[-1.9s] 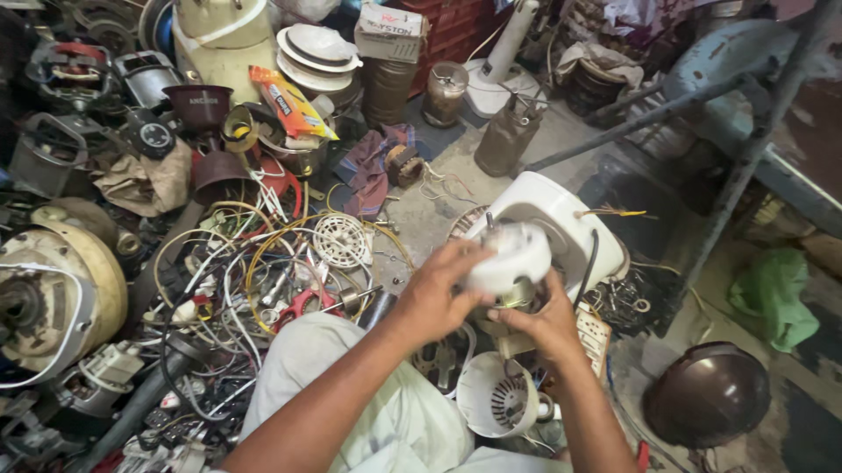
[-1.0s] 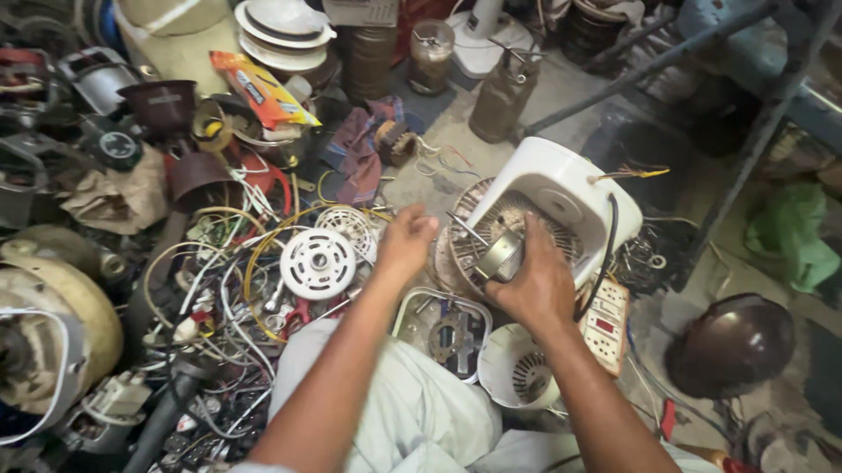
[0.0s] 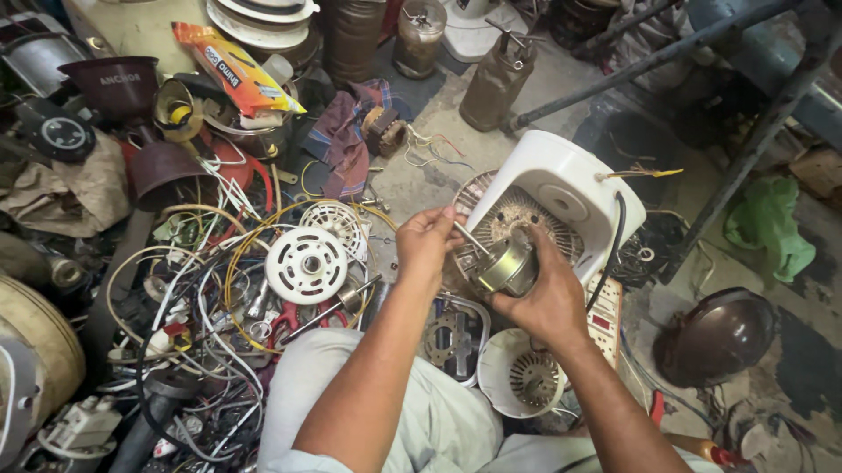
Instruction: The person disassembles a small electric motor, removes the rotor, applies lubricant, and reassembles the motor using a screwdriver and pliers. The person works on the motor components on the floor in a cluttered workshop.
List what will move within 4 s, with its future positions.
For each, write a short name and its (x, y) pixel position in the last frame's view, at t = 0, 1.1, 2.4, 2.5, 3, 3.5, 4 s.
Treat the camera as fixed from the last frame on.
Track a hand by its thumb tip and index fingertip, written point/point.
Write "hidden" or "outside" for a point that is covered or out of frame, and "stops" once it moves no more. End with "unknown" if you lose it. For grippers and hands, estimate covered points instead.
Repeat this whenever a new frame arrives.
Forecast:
left hand: (452, 210)/(456, 214) (452, 212)/(458, 208) (450, 215)/(448, 220) (450, 212)/(451, 216) (459, 206)/(450, 211) (463, 214)/(473, 204) (451, 196)/(456, 203)

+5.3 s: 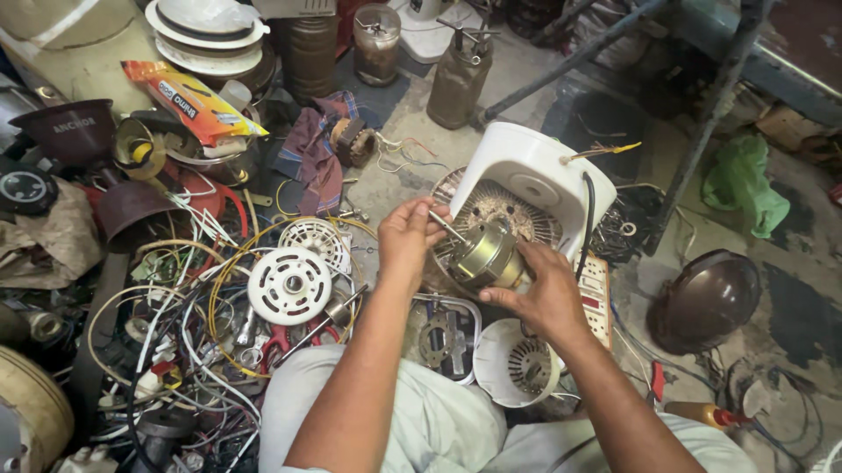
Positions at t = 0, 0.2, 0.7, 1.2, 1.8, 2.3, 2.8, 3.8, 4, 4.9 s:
small metal electric motor: (487, 256) (488, 259) (504, 269) (492, 250) (480, 256) (515, 266) (523, 263) (516, 269) (516, 268) (506, 265)
green-handled screwdriver: hidden hidden hidden hidden hidden (664, 346) (578, 291) (587, 285) (585, 278) (586, 278)
left hand: (421, 207)/(429, 203) (428, 198)/(421, 203) (505, 237)/(504, 220) (487, 219)/(489, 210) (481, 225)/(481, 212) (517, 226)/(507, 221) (520, 221)/(512, 219) (516, 225)/(505, 226) (510, 220)/(505, 223) (503, 218)/(497, 215)
right hand: (482, 300)/(519, 242) (484, 302)/(519, 243) (532, 439)/(530, 424) outside outside (668, 374)/(680, 348) (586, 304)/(586, 288) (602, 295)/(598, 278) (632, 281)/(606, 277) (627, 287)/(616, 288)

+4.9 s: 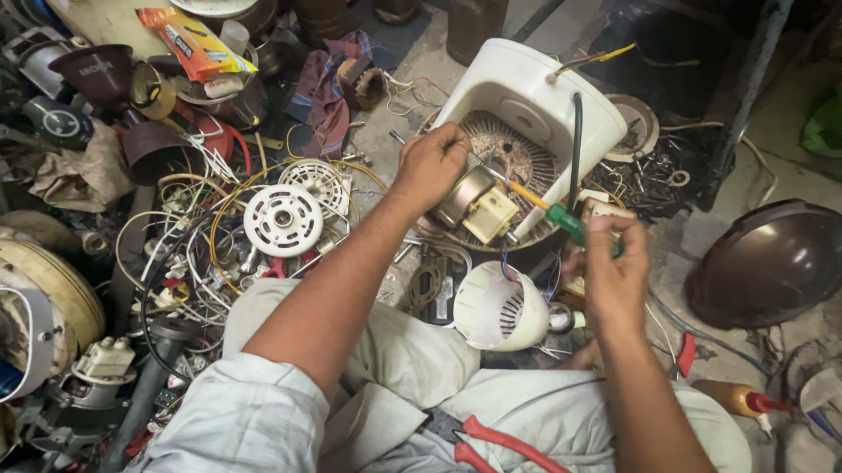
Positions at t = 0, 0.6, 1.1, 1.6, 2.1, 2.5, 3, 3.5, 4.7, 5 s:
small metal electric motor: (470, 198) (473, 196) (472, 196) (465, 189) (459, 197) (456, 201) (456, 202) (454, 203) (453, 197) (439, 193)
green-handled screwdriver: (554, 213) (556, 212) (541, 217) (530, 197) (512, 196) (510, 196) (533, 208) (546, 209) hidden hidden
thin metal bolt: hidden hidden hidden hidden hidden hidden hidden hidden (474, 158) (535, 185)
left hand: (463, 145)/(462, 143) (466, 142)/(467, 142) (465, 141)/(466, 141) (462, 136)/(461, 135) (458, 148)/(459, 144) (457, 154)/(457, 153) (458, 154)/(458, 153) (456, 154)/(456, 151) (457, 147)/(453, 146) (435, 152)/(432, 152)
right hand: (599, 223)/(594, 226) (590, 229)/(590, 210) (544, 224)/(550, 200) (522, 203)/(541, 194) (514, 199)/(516, 187) (509, 200)/(511, 186) (500, 194)/(504, 179) (496, 184)/(501, 180) (478, 169)/(488, 167) (505, 186)/(512, 182)

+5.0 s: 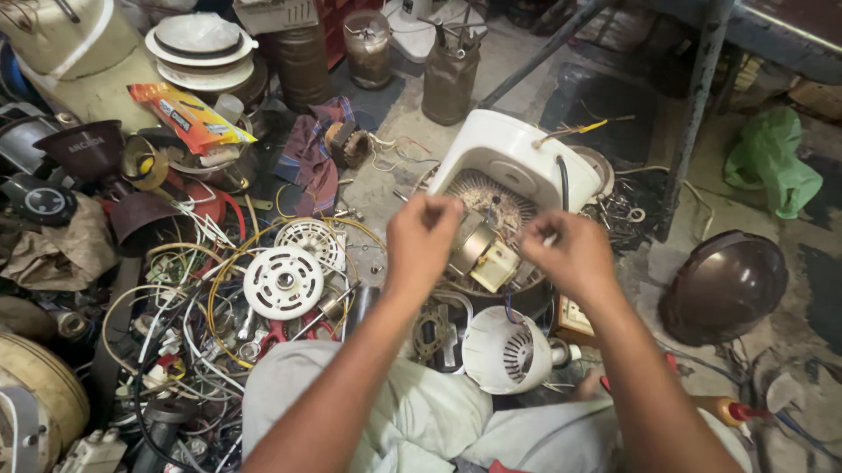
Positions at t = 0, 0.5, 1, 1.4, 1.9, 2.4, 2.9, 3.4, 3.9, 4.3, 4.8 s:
small metal electric motor: (476, 248) (476, 248) (476, 248) (476, 248) (476, 248) (476, 248) (476, 248) (477, 253) (465, 242) (435, 264) (430, 269)
green-handled screwdriver: hidden hidden (596, 403) (569, 416) (537, 432) (508, 447) (509, 466) (561, 393) (579, 364) (579, 358) (562, 315)
thin metal bolt: (547, 239) (487, 347) (477, 382) (474, 379) (470, 378) (472, 380) hidden hidden hidden hidden hidden
left hand: (459, 215)/(454, 215) (477, 350)/(474, 335) (468, 381)/(467, 367) (464, 384)/(466, 369) (458, 381)/(461, 367) (464, 381)/(465, 367) (401, 327)/(404, 323) (502, 296)/(441, 224) (482, 245)/(436, 203) (413, 260)/(408, 232) (402, 249)/(419, 242)
right hand: (521, 241)/(525, 237) (499, 358)/(506, 353) (485, 399)/(490, 389) (484, 382)/(498, 386) (477, 375)/(493, 387) (484, 364)/(475, 341) (492, 430)/(483, 433) (552, 385)/(544, 359) (569, 381)/(585, 337) (576, 380)/(589, 352) (576, 332)/(618, 296)

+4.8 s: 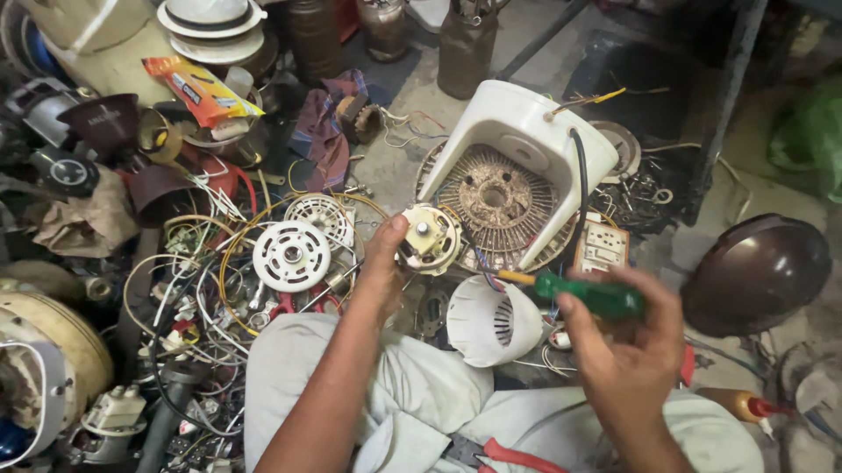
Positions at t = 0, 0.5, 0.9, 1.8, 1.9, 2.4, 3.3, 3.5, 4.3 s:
small metal electric motor: (428, 239) (414, 241) (413, 241) (420, 238) (416, 238) (409, 230) (414, 226) stops
green-handled screwdriver: (553, 286) (439, 235) (424, 238) (417, 234) (417, 230) (345, 207) (376, 202) stops
left hand: (398, 219)/(419, 212) (392, 221)/(410, 216) (391, 222)/(407, 215) (405, 222)/(412, 215) (416, 232)/(409, 214) (437, 249)/(401, 209) stops
right hand: (567, 304)/(611, 268) (458, 240)/(470, 174) (445, 242)/(452, 175) (412, 237)/(422, 190) (423, 224)/(439, 169) (357, 198)/(345, 130) (392, 190)/(395, 130) (392, 194)/(384, 134) (377, 202)/(377, 154)

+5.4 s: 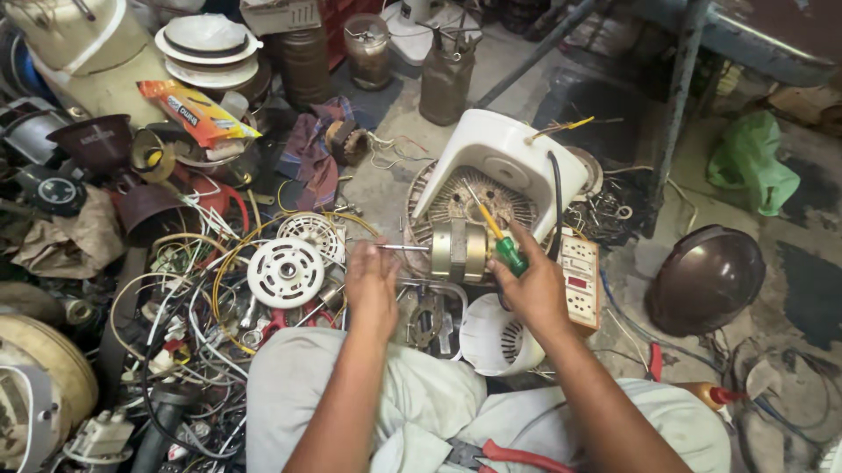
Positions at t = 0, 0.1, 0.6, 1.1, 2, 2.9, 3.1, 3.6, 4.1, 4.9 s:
small metal electric motor: (460, 251) (458, 254) (454, 248) (453, 249) (475, 211) (470, 243) (470, 243) (462, 245) (468, 227) (470, 215)
green-handled screwdriver: (501, 240) (497, 244) (493, 239) (491, 239) (559, 292) (500, 340) (545, 304) (550, 265) (529, 273) (536, 250)
left hand: (378, 250)/(366, 237) (377, 246)/(380, 232) (380, 231)/(382, 233) (404, 259)/(387, 249) (479, 266)/(483, 205) (459, 290)/(442, 266) (437, 290)/(438, 283) (437, 278)/(440, 277) (435, 255)/(439, 259) (437, 235)/(441, 239)
right hand: (490, 265)/(513, 224) (487, 266)/(510, 224) (482, 264)/(507, 228) (482, 260)/(507, 224) (543, 304)/(534, 303) (505, 349)/(500, 330) (555, 333)/(564, 302) (582, 256)/(597, 246) (565, 267)/(574, 262) (572, 247)/(582, 243)

